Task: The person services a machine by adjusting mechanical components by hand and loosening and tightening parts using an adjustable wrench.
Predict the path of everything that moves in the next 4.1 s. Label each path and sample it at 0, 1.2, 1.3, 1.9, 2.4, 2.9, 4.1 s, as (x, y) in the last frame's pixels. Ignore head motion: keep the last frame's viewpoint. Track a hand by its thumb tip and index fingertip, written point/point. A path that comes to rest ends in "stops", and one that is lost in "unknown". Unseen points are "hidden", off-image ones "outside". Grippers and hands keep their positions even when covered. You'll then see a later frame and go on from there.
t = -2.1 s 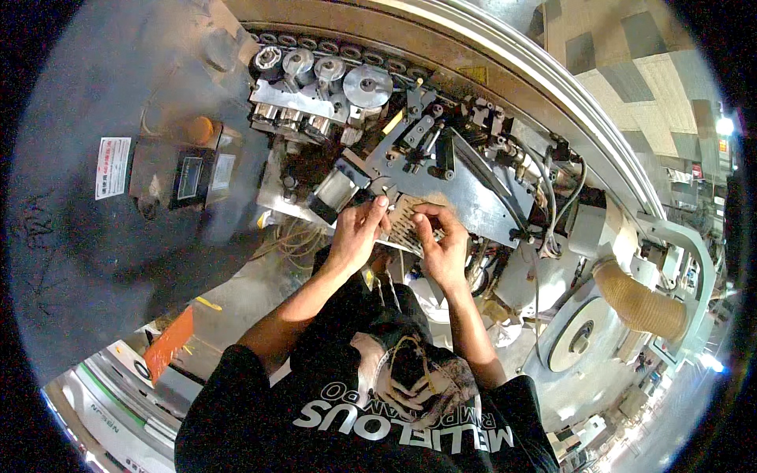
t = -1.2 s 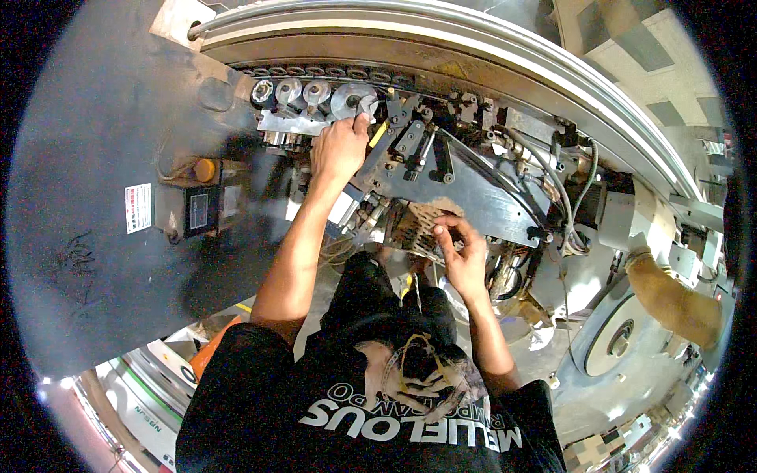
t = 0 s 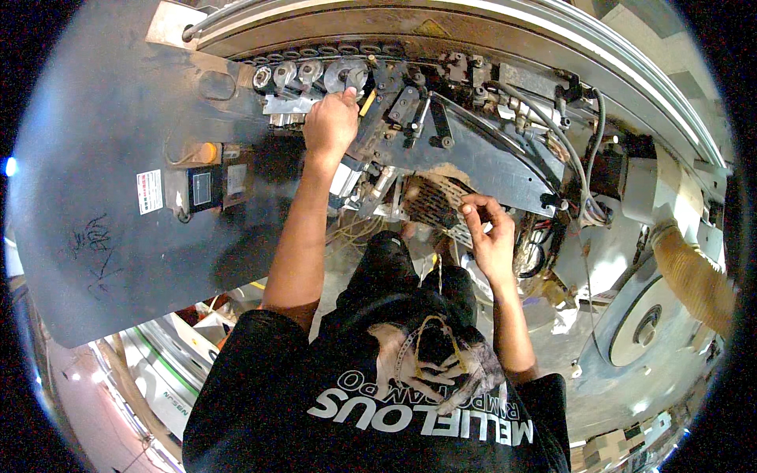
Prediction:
left hand: (354, 89)/(351, 110) (356, 91)/(339, 101) (356, 89)/(339, 101) (349, 92)/(331, 105) (352, 91)/(336, 109) (358, 90)/(352, 113) (360, 87)/(343, 107)
right hand: (467, 207)/(468, 202) (473, 219)/(475, 212) (474, 219)/(476, 213) (480, 221)/(481, 215) (485, 224)/(484, 216) (486, 228)/(485, 220) (491, 229)/(491, 220)

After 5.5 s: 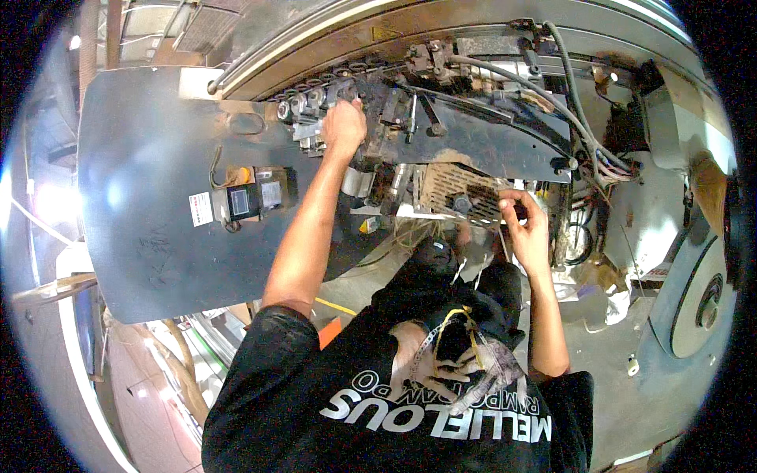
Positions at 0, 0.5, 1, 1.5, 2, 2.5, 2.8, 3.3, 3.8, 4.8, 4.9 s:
adjustable wrench with dark handle: (347, 99) (315, 107) (308, 109) (307, 104) (310, 105) (328, 105) (330, 100) (322, 84) (323, 108) (323, 124) (332, 131)
left hand: (356, 99)/(347, 116) (350, 92)/(341, 108) (348, 95)/(337, 112) (348, 93)/(328, 108) (342, 89)/(335, 105) (344, 93)/(337, 108) (346, 105)/(331, 103) (330, 91)/(323, 81) (321, 105)/(317, 104) (332, 132)/(328, 126) (340, 139)/(338, 132)
right hand: (503, 203)/(504, 198) (507, 208)/(507, 202) (502, 209)/(503, 202) (502, 212)/(504, 205) (509, 213)/(510, 208) (502, 209)/(502, 202) (469, 208)/(471, 201) (451, 202)/(455, 194) (446, 205)/(449, 196) (440, 200)/(442, 191) (423, 180)/(425, 168)

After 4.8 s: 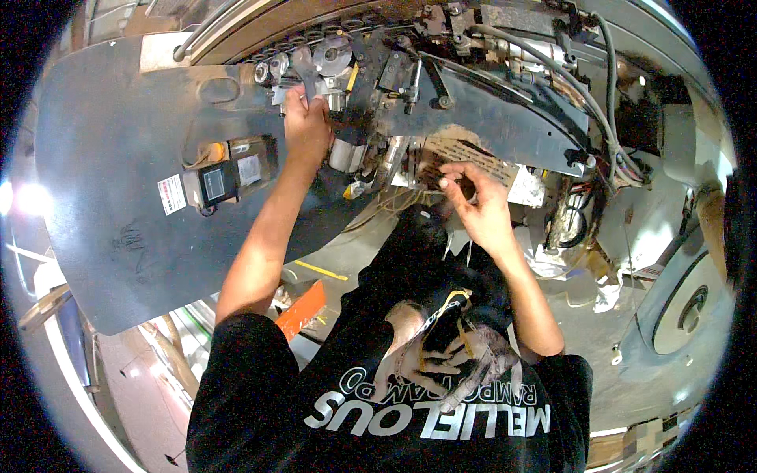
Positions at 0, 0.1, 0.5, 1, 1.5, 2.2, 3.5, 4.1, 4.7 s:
adjustable wrench with dark handle: (310, 90) (321, 97) (343, 82) (348, 75) (341, 71) (297, 43) hidden hidden (286, 104)
left hand: (321, 99)/(316, 92) (330, 108)/(328, 98) (351, 101)/(349, 89) (352, 91)/(347, 78) (339, 79)/(346, 67) (286, 34)/(302, 37) (300, 30)/(307, 35) (302, 33)/(308, 39) (291, 99)/(281, 93)
right hand: (446, 184)/(448, 173) (430, 162)/(432, 148) (345, 73)/(354, 69) (352, 77)/(362, 69) (346, 75)/(345, 73) (340, 96)/(342, 85) (346, 40)/(333, 35) (344, 47)/(338, 51) (338, 73)/(309, 85)

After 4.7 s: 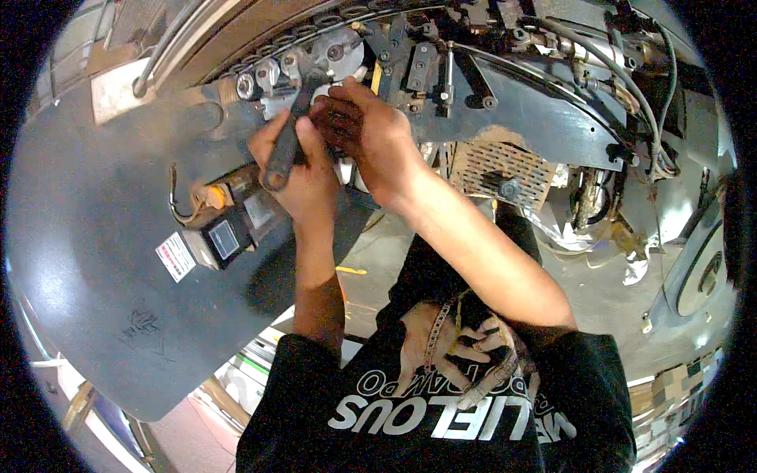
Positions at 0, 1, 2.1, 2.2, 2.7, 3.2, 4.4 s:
adjustable wrench with dark handle: (295, 128) (336, 105) (334, 105) (333, 103) (303, 83) (295, 74) (281, 61)
left hand: (300, 122)/(284, 114) (350, 108)/(336, 88) (349, 112)/(332, 90) (350, 109)/(333, 87) (319, 76)/(309, 71) (304, 68)/(292, 62) (284, 50)/(280, 48)
right hand: (357, 78)/(321, 98) (358, 64)/(328, 62) (355, 63)/(334, 60) (354, 61)/(334, 58) (345, 54)/(326, 53) (341, 47)/(319, 46) (332, 41)/(308, 46)

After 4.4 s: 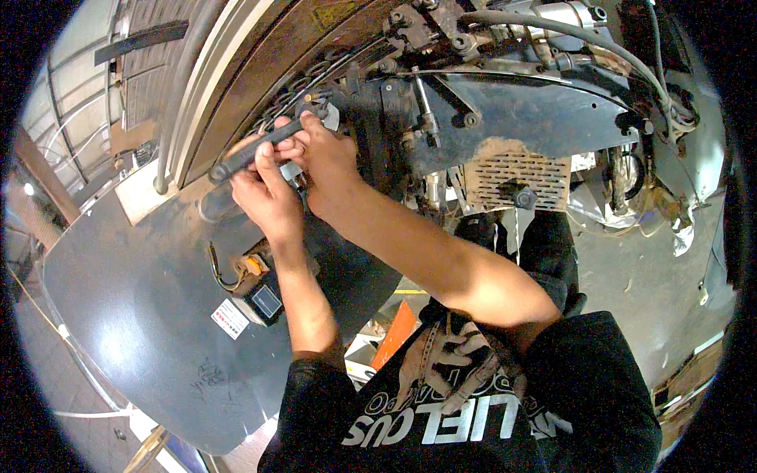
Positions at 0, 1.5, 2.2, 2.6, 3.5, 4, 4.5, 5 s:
adjustable wrench with dark handle: (270, 141) (372, 208) (512, 143) (542, 129) (486, 161) stops
left hand: (260, 141)/(259, 136) (352, 234)/(357, 220) (480, 191)/(481, 179) (341, 95)/(334, 88) (353, 189)/(342, 183) (373, 159)/(350, 149) (325, 105)/(315, 88) (308, 98)/(316, 92)
right hand: (304, 111)/(285, 124) (345, 84)/(349, 52) (556, 123)/(555, 133) (562, 110)/(575, 128) (346, 69)/(343, 60) (342, 48)/(340, 34) (369, 56)/(360, 35) (518, 58)/(541, 39)

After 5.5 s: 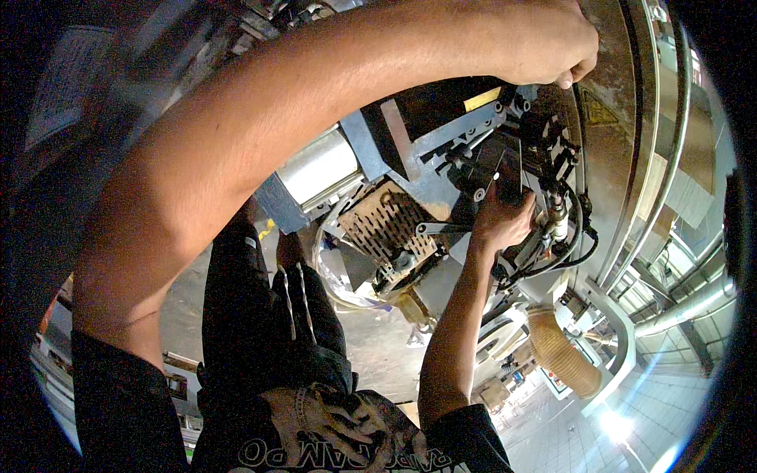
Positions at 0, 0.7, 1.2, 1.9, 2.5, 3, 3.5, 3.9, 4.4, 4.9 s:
left hand: (567, 70)/(559, 70) (545, 52)/(536, 53) (352, 56)/(351, 45) (332, 71)/(334, 59) (321, 85)/(319, 74) (351, 76)/(352, 62) (388, 57)/(388, 46) (434, 47)/(426, 42) (499, 42)/(451, 59) (495, 54)/(459, 60)
right hand: (496, 178)/(518, 197) (497, 190)/(522, 196) (542, 87)/(544, 74) (544, 83)/(544, 74) (543, 82)/(543, 73) (542, 82)/(540, 80) (539, 83)/(541, 80) (536, 87)/(537, 78) (506, 90)/(511, 82) (515, 82)/(522, 76)

